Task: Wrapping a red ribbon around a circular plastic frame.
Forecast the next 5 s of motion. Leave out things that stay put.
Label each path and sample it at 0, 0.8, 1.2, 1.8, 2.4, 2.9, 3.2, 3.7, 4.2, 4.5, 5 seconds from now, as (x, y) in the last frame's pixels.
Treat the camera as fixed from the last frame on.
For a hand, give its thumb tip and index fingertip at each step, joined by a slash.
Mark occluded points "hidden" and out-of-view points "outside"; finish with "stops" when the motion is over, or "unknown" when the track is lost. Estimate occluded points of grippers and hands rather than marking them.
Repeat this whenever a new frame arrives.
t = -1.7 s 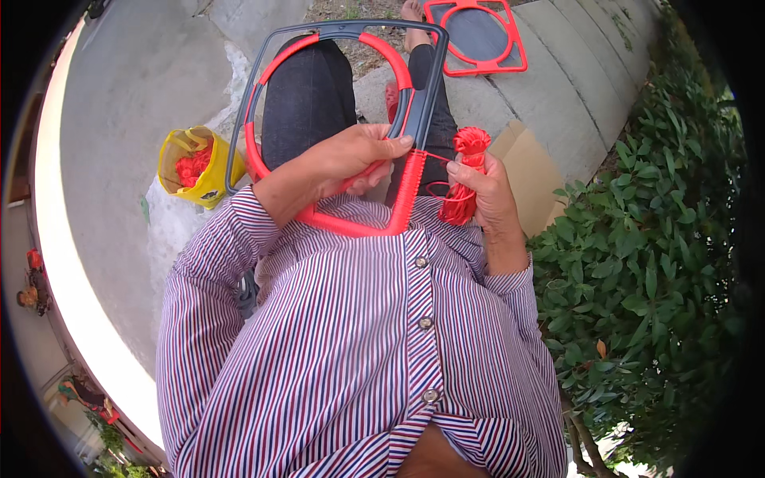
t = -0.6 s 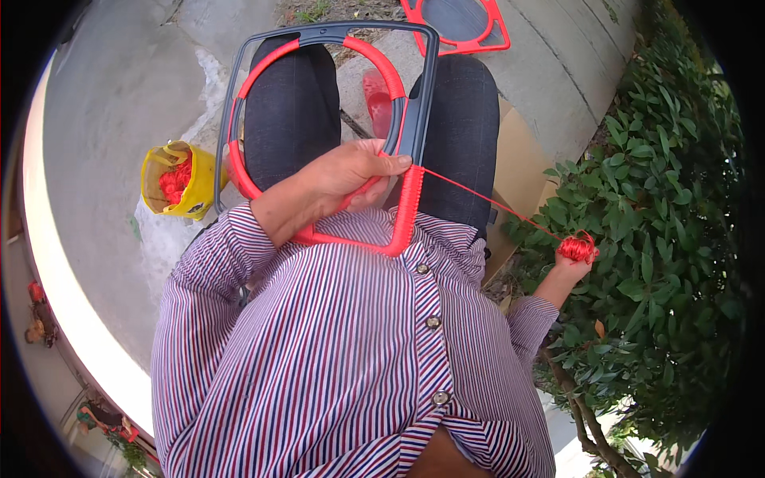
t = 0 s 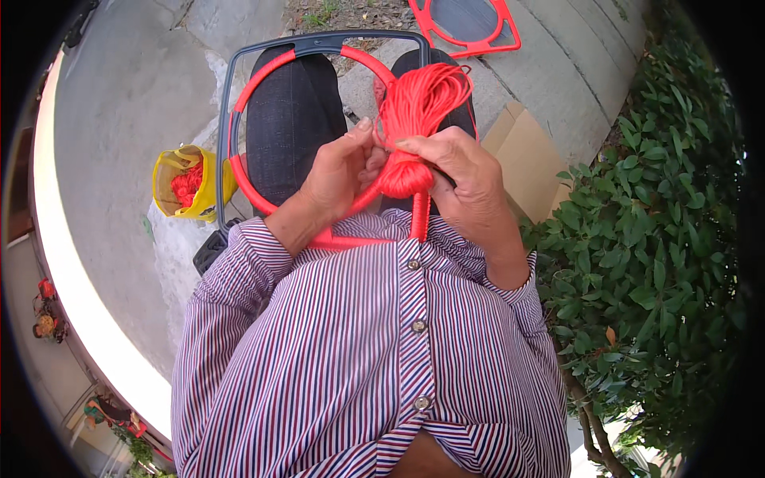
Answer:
black plastic frame with ring, partly wrapped in red: (323, 134) (327, 137) (323, 135) (300, 139) (303, 140) (302, 141) (305, 140) (305, 136) (302, 139) (304, 137) (311, 137)
bundle of red ribbon: (416, 125) (391, 205) (508, 137) (582, 206) (542, 243) (438, 231) (427, 213) (368, 182) (386, 177) (556, 149) (448, 195)
left hand: (369, 134)/(384, 141) (391, 209)/(399, 149) (411, 183)/(408, 151) (385, 171)/(385, 181) (382, 162)/(383, 175) (364, 161)/(371, 150) (372, 206)/(384, 176) (358, 177)/(363, 165) (346, 156)/(345, 153) (363, 163)/(362, 150) (400, 167)/(396, 164)
right hand: (425, 171)/(414, 137) (427, 205)/(421, 175) (557, 149)/(548, 128) (605, 178)/(593, 171) (564, 221)/(573, 195) (445, 251)/(422, 205) (398, 201)/(386, 146) (377, 207)/(378, 166) (376, 189)/(389, 161) (608, 143)/(583, 119) (430, 194)/(429, 174)

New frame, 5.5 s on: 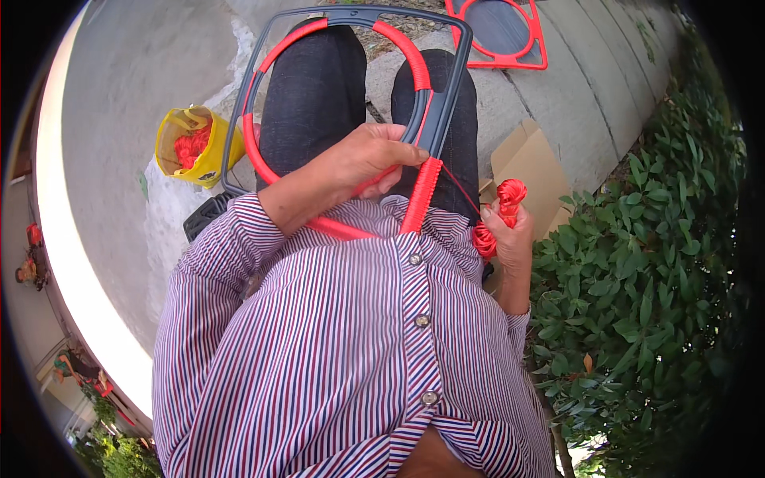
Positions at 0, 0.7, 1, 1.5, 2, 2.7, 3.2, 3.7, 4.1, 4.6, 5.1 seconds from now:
black plastic frame with ring, partly wrapped in red: (341, 114) (334, 115) (333, 113) (329, 116) (332, 119) (326, 113) (325, 121) (317, 117) (318, 112) (327, 113) (324, 119)
bundle of red ribbon: (500, 217) (418, 106) (397, 120) (561, 210) (474, 176) (635, 263) (434, 206) (373, 124) (458, 137) (537, 187) (463, 196)
left hand: (424, 153)/(419, 160) (392, 131)/(402, 112) (396, 140)/(414, 134) (395, 139)/(402, 144) (408, 153)/(406, 137) (394, 122)/(394, 129) (396, 129)/(414, 136) (354, 94)/(367, 106) (365, 101)/(379, 113) (389, 139)/(418, 132) (380, 151)/(393, 155)
right hand: (487, 204)/(494, 200) (466, 120)/(486, 98) (423, 169)/(442, 150) (606, 209)/(594, 183) (459, 169)/(464, 152) (655, 260)/(650, 255) (410, 195)/(408, 164) (432, 128)/(448, 88) (493, 116)/(481, 108) (548, 169)/(541, 155) (448, 197)/(453, 193)

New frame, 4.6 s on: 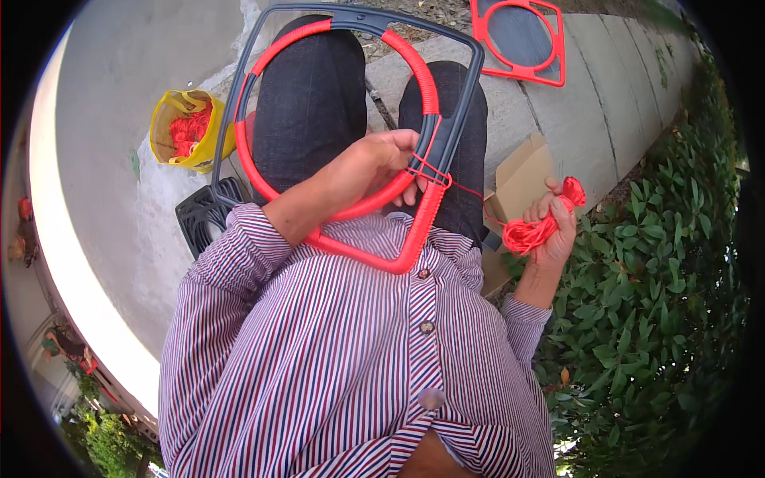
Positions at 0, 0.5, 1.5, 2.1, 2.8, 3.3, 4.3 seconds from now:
bundle of red ribbon: (541, 219) (469, 222) (513, 160) (389, 128) (555, 227) (514, 236) (391, 144)
left hand: (405, 161)/(434, 154) (392, 170)/(405, 175) (394, 122)/(411, 126) (392, 168)/(416, 150) (400, 163)/(415, 142) (405, 177)/(400, 167) (370, 113)/(380, 109)
right hand: (555, 203)/(550, 188) (456, 223)/(460, 217) (513, 158)/(529, 130) (417, 182)/(433, 155) (570, 207)/(572, 194) (512, 227)/(518, 206) (431, 171)/(469, 109)

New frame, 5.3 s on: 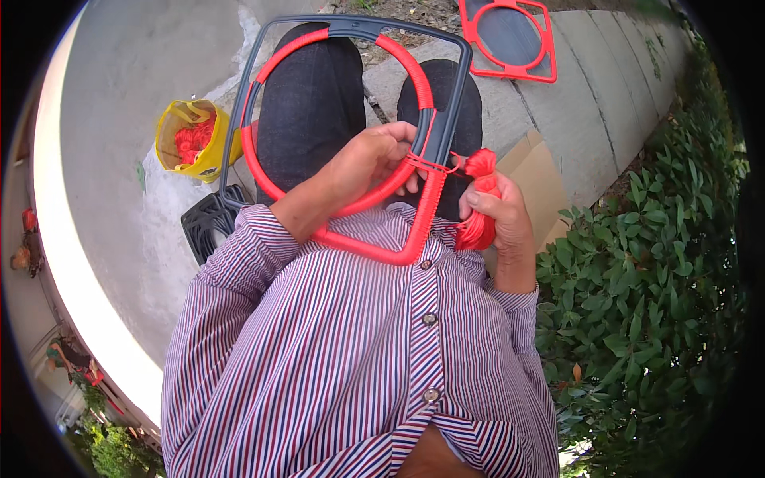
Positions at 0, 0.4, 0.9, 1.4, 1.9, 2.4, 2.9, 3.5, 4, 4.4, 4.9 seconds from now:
black plastic frame with ring, partly wrapped in red: (341, 125) (340, 128) (325, 129) (341, 127) (341, 127) (341, 126) (342, 128) (333, 127) (338, 128) stops
bundle of red ribbon: (479, 200) (502, 214) (542, 229) (442, 138) (396, 122) (591, 266) (503, 200) (609, 265) (462, 226) (452, 209) (444, 125)
left hand: (403, 151)/(427, 147) (400, 160)/(405, 169) (392, 147)/(393, 148) (393, 127)/(401, 101) (409, 159)/(425, 141) (405, 148)/(417, 134) (418, 167)/(413, 166) (396, 119)/(412, 138) (391, 110)/(418, 128) (408, 136)/(421, 140) (379, 119)/(393, 111)
right hand: (472, 191)/(463, 172) (492, 202)/(493, 200) (562, 210)/(555, 207) (446, 154)/(447, 113) (429, 174)/(445, 149) (624, 253)/(616, 229) (486, 183)/(495, 171) (634, 261)/(631, 243) (454, 224)/(445, 187) (446, 168)/(462, 119) (457, 133)/(464, 103)

